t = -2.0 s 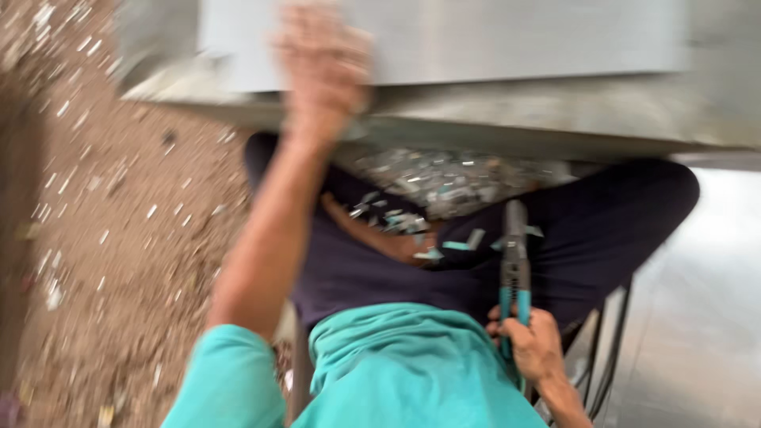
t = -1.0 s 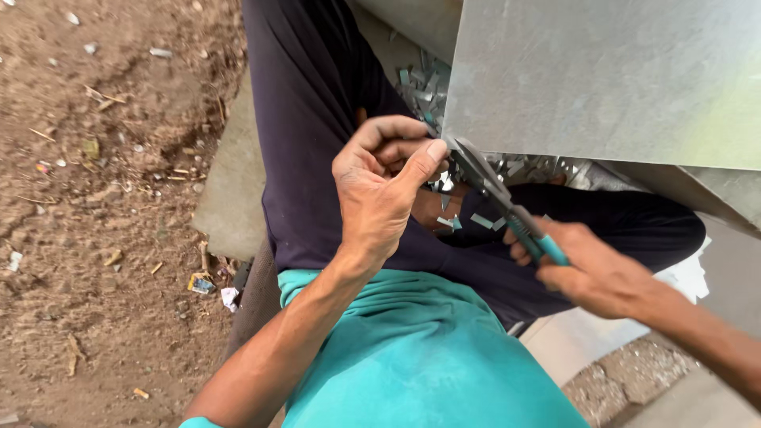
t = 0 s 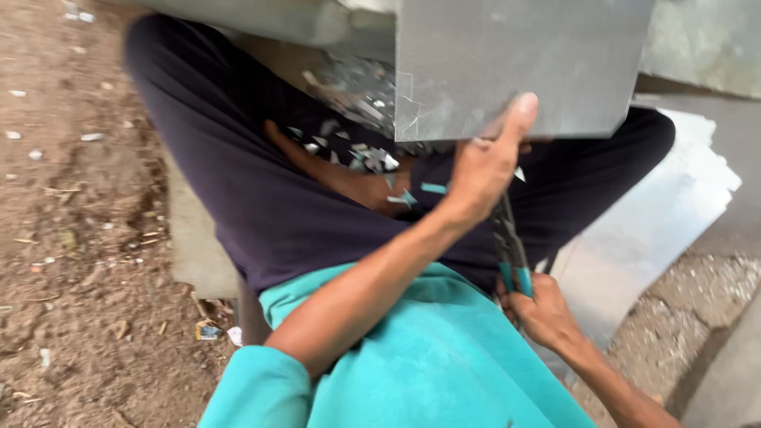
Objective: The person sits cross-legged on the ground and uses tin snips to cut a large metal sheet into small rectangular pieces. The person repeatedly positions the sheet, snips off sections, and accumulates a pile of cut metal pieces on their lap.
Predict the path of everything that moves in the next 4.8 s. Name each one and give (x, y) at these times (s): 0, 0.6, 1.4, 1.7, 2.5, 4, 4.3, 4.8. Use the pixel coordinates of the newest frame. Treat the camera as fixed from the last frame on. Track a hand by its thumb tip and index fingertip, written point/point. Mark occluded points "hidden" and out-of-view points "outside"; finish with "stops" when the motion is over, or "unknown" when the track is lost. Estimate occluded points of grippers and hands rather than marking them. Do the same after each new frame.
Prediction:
tin snips with teal handles: (508, 241) (515, 217) (552, 237) (554, 238) (516, 215) (540, 240) (578, 235) (572, 208)
large gray metal sheet: (521, 65) (610, 109) (527, 84) (538, 94) (536, 87) (570, 90) (537, 53) (556, 58)
left hand: (531, 109)/(529, 118) (511, 142)/(511, 139) (586, 167)/(577, 155) (584, 173)/(579, 159) (473, 146)/(464, 140) (483, 139)/(484, 123) (570, 132)/(560, 129) (602, 169)/(594, 157)
right hand: (515, 300)/(505, 298) (512, 287)/(500, 273) (522, 301)/(506, 269) (529, 296)/(515, 277) (536, 291)/(500, 243) (546, 291)/(544, 292) (548, 298)/(529, 268) (538, 267)/(523, 236)

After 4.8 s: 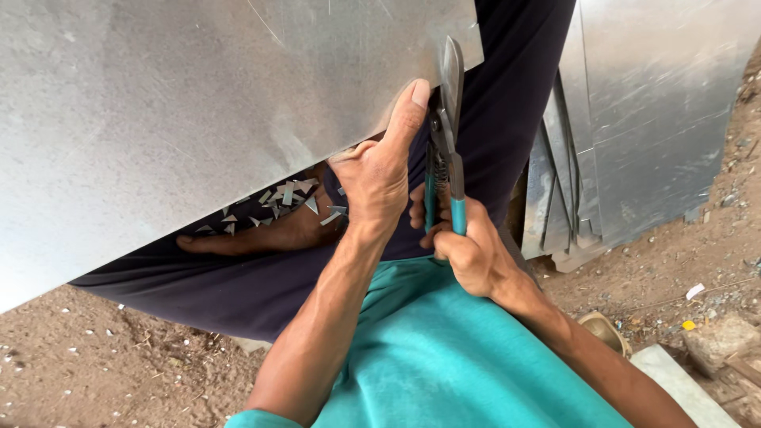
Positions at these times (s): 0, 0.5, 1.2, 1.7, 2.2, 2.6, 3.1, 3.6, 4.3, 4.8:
tin snips with teal handles: (447, 143) (441, 189) (436, 161) (463, 185) (440, 175) (391, 182) (420, 158) (451, 155) (323, 204) (349, 195)
large gray metal sheet: (202, 101) (189, 118) (205, 139) (163, 147) (197, 129) (139, 172) (100, 175) (17, 13) (184, 121) (198, 132)
left hand: (418, 103)/(409, 87) (388, 107)/(380, 87) (394, 120)/(385, 105) (326, 184)/(294, 152) (289, 182)/(277, 166) (247, 229)/(225, 208) (222, 232)/(213, 222) (90, 221)/(128, 189) (177, 222)/(186, 203) (122, 164)/(184, 200)
right hand: (444, 243)/(418, 212) (456, 275)/(428, 239) (455, 241)/(445, 238) (492, 256)/(474, 246) (494, 254)/(466, 210) (447, 245)/(421, 205) (484, 199)/(493, 197) (500, 227)/(495, 227) (364, 281)/(351, 253) (399, 251)/(392, 238)

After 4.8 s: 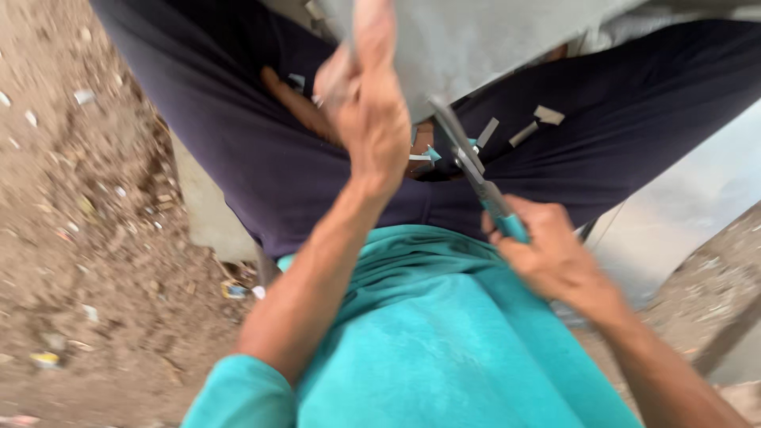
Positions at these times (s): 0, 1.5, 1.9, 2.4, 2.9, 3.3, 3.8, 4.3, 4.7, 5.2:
tin snips with teal handles: (473, 170) (509, 196) (534, 188) (500, 173) (526, 165) (487, 173) (436, 136) (507, 190) (457, 163) (446, 146)
large gray metal sheet: (476, 36) (337, 3) outside outside (408, 33) (417, 4) outside (445, 11) (532, 27) (534, 36)
left hand: (382, 11)/(376, 83) (526, 96)/(511, 108) (501, 115)/(494, 97) (517, 103)/(517, 92) (551, 100)/(545, 90) (356, 86)/(328, 41) (338, 109)/(301, 38) (429, 119)/(413, 102) (382, 68)/(375, 40) (409, 83)/(364, 76)
right hand: (500, 238)/(486, 226) (513, 258)/(506, 250) (512, 257)/(506, 256) (473, 251)/(457, 216) (485, 246)/(470, 227) (520, 258)/(480, 209) (469, 212)/(455, 191) (506, 261)/(488, 240) (476, 250)/(456, 225) (480, 221)/(474, 220)

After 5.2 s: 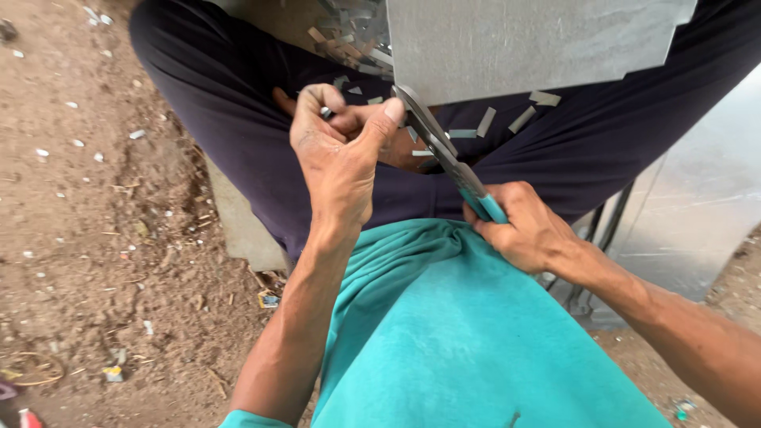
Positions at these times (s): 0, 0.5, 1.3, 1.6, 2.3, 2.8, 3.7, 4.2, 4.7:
tin snips with teal handles: (449, 160) (440, 197) (507, 153) (515, 141) (435, 151) (454, 141) (526, 115) (534, 124) (503, 125)
large gray metal sheet: (529, 42) (528, 17) (727, 146) stops
large gray metal sheet: hidden outside outside outside outside outside outside (375, 5) outside
left hand: (393, 110)/(352, 110) (539, 118)/(533, 83) outside outside (327, 85)/(322, 38) outside/(305, 63) (497, 39)/(499, 32) (499, 64)/(501, 53) (420, 40)/(418, 43)
right hand: (490, 231)/(486, 230) (459, 249)/(454, 249) (500, 220)/(483, 218) (514, 214)/(498, 211) (455, 237)/(433, 210) (472, 215)/(465, 213) (505, 212)/(486, 157) (496, 201)/(482, 185) (510, 182)/(509, 177)

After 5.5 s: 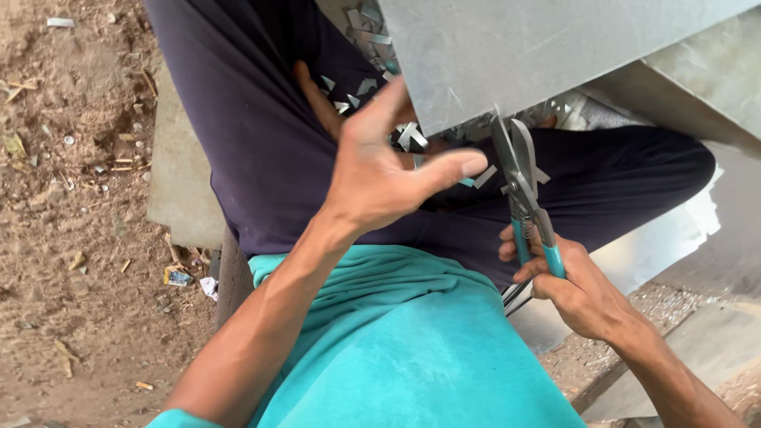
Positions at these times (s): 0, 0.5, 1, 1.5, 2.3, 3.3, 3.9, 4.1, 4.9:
tin snips with teal handles: (524, 200) (495, 174) (502, 203) (508, 186) (549, 253) (537, 243) (538, 241) (529, 256) (499, 253)
large gray metal sheet: (523, 48) (501, 50) (538, 67) (559, 78) (602, 67) (580, 103) (611, 120) (671, 141) (760, 140)
left hand: (459, 139)/(437, 77) (420, 128)/(392, 52) (480, 128)/(458, 65) (495, 138)/(483, 76) (534, 158)/(542, 146) (582, 187)/(570, 179) (598, 160)/(567, 161) (558, 121)/(549, 102) (641, 90)/(569, 117)
right hand: (539, 284)/(504, 235) (525, 252)/(493, 224) (495, 294)/(472, 238) (490, 264)/(479, 254) (522, 315)/(509, 299) (510, 298)/(497, 283) (507, 299)/(494, 284) (515, 322)/(501, 291) (504, 302)/(496, 293)

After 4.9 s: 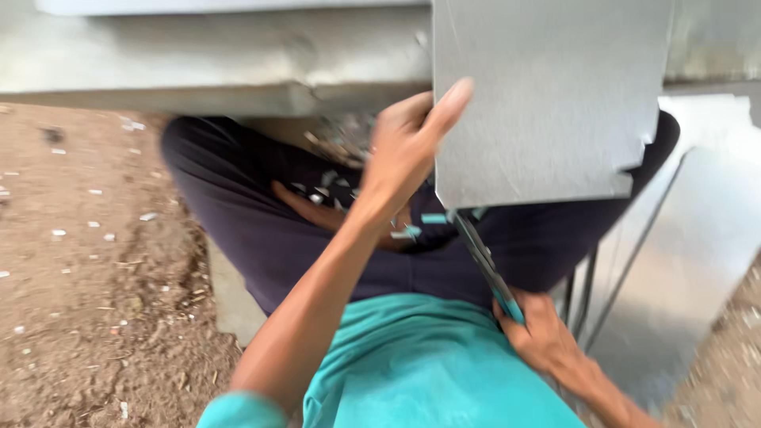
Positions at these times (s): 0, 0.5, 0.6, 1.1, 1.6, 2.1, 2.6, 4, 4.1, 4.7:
tin snips with teal handles: (485, 262) (487, 246) (485, 247) (418, 205) (391, 185) (449, 230) (522, 249) (522, 231) (499, 232) (507, 220)
large gray metal sheet: (547, 95) (503, 14) (503, 14) (409, 62) (375, 69) (419, 68) (494, 67) (421, 89) (398, 94) (401, 98)
left hand: (455, 92)/(427, 129) (444, 166)/(451, 158) (307, 138)/(318, 130) (276, 145)/(279, 132) (275, 150)/(255, 150) (294, 67)/(281, 114) (480, 126)/(485, 118) (467, 119)/(456, 148) (494, 132)/(492, 135) (523, 126)/(524, 121)
right hand: (502, 309)/(496, 302) (485, 308)/(480, 304) (488, 309)/(480, 305) (452, 272)/(430, 243) (425, 243)/(413, 224) (496, 277)/(494, 277) (526, 314)/(533, 318) (500, 298)/(487, 273) (483, 300)/(468, 273) (481, 290)/(469, 278)

